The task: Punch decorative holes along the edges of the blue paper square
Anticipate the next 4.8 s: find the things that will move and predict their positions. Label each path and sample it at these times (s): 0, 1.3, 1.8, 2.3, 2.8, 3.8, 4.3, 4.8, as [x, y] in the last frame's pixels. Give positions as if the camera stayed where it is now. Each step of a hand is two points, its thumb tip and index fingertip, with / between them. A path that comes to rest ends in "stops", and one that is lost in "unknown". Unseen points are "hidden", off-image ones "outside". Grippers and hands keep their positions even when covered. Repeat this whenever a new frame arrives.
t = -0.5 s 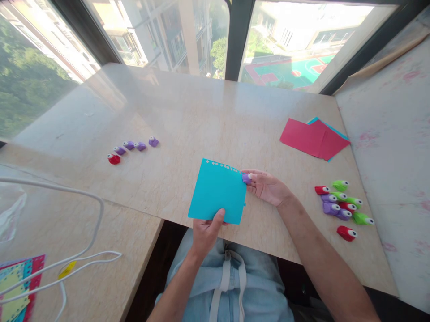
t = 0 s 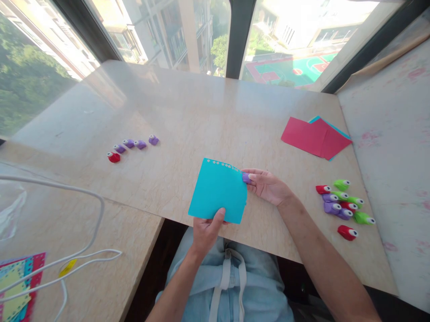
purple craft punch: [247, 177] [250, 175] [251, 173] [253, 169] [252, 174] [314, 188] [328, 204] [320, 202]
left hand: [225, 208]/[224, 208] [228, 208]/[227, 216] [226, 208]/[227, 217] [225, 207]/[226, 220] stops
right hand: [249, 176]/[243, 171] [252, 174]/[245, 169] [255, 170]/[247, 168] [257, 167]/[250, 165] [258, 170]/[249, 167] [322, 187]/[314, 183] [322, 201]/[322, 199] [312, 197]/[315, 197]

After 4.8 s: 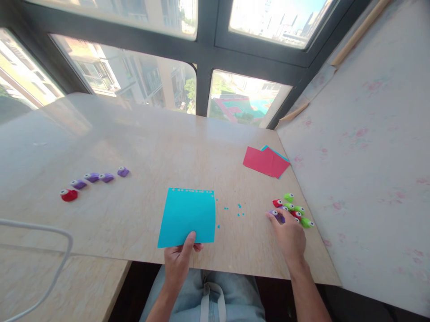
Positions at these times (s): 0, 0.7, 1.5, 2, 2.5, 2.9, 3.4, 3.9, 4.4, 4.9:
blue paper square: [188, 216] [189, 220] [178, 231] [178, 229] [180, 220] [184, 217] [186, 216] [187, 216] [187, 216] [190, 214]
purple craft punch: [123, 172] [123, 172] [124, 175] [133, 176] [180, 169] [218, 190] [221, 199] stops
left hand: [194, 233]/[199, 249] [189, 235]/[199, 241] [175, 237]/[195, 231] [177, 236]/[195, 237] [180, 232]/[192, 244] [186, 231]/[193, 246] [190, 229]/[195, 245] [190, 229]/[195, 244] [190, 230]/[195, 245] [193, 227]/[198, 244]

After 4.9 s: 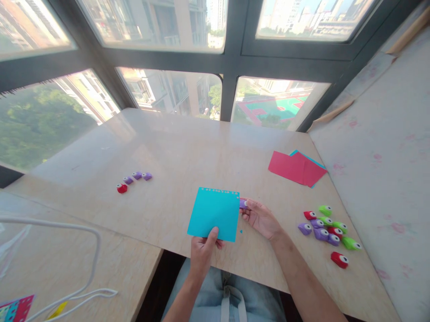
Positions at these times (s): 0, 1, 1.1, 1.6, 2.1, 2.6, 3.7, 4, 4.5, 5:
left hand: [217, 227]/[221, 244] [220, 228]/[224, 242] [220, 228]/[224, 243] [221, 229]/[224, 244] [223, 231]/[224, 244] stops
right hand: [246, 202]/[240, 199] [249, 202]/[241, 198] [248, 202]/[241, 198] [249, 204]/[241, 199] [250, 205]/[242, 200] [248, 204]/[241, 201] [246, 204]/[242, 204] [246, 204]/[242, 205] [252, 200]/[249, 200] [255, 198]/[252, 199]

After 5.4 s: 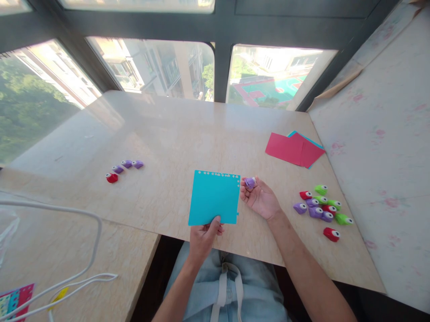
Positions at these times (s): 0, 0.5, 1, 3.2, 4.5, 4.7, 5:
purple craft punch: [250, 182] [246, 182] [254, 178] [299, 180] stops
right hand: [253, 176]/[245, 178] [250, 181]/[245, 178] [258, 174]/[249, 177] [299, 172]/[294, 168] [140, 171]/[136, 165] [134, 171]/[136, 169] [131, 179]/[135, 174]

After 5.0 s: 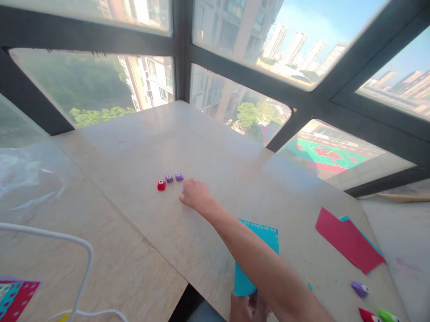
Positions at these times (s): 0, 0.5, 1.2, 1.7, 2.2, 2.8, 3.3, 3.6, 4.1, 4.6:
blue paper square: [257, 255] [251, 260] [262, 261] [270, 263] [274, 263] [268, 263] [271, 262] stops
purple craft punch: [192, 189] [208, 207] [305, 253] [307, 263] [312, 272] [313, 273] [319, 272] [319, 274] [308, 269] [307, 269]
left hand: [270, 292]/[268, 294] [266, 285]/[265, 301] [276, 293]/[270, 307] [286, 295]/[276, 307] [286, 295]/[278, 309] [279, 295]/[274, 310] [279, 294]/[276, 310] [278, 291]/[277, 311] [279, 293]/[278, 310] [280, 296]/[279, 311]
right hand: [183, 195]/[185, 190] [202, 216]/[208, 207] [320, 256]/[303, 242] [321, 269]/[307, 255] [330, 279]/[309, 260] [327, 275]/[304, 262] [330, 276]/[312, 263] [333, 279]/[313, 265] [319, 274]/[304, 257] [320, 274]/[304, 257]

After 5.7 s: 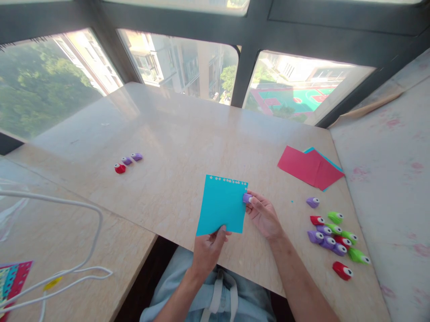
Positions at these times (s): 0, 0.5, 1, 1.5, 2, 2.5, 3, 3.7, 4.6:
purple craft punch: [248, 199] [247, 199] [245, 199] [245, 199] [250, 195] [254, 193] [266, 189] [288, 195] [291, 199]
left hand: [224, 227]/[228, 235] [226, 227]/[229, 234] [227, 229]/[230, 233] [203, 207]/[212, 208] [211, 196]/[209, 203] [210, 196]/[205, 206] [210, 197]/[205, 207] [209, 198]/[206, 206] [207, 198]/[202, 208]
right hand: [252, 198]/[246, 191] [250, 197]/[245, 193] [247, 197]/[243, 194] [248, 197]/[243, 195] [255, 192]/[249, 192] [260, 193]/[253, 190] [274, 187]/[261, 191] [290, 192]/[285, 195] [287, 199]/[294, 192]

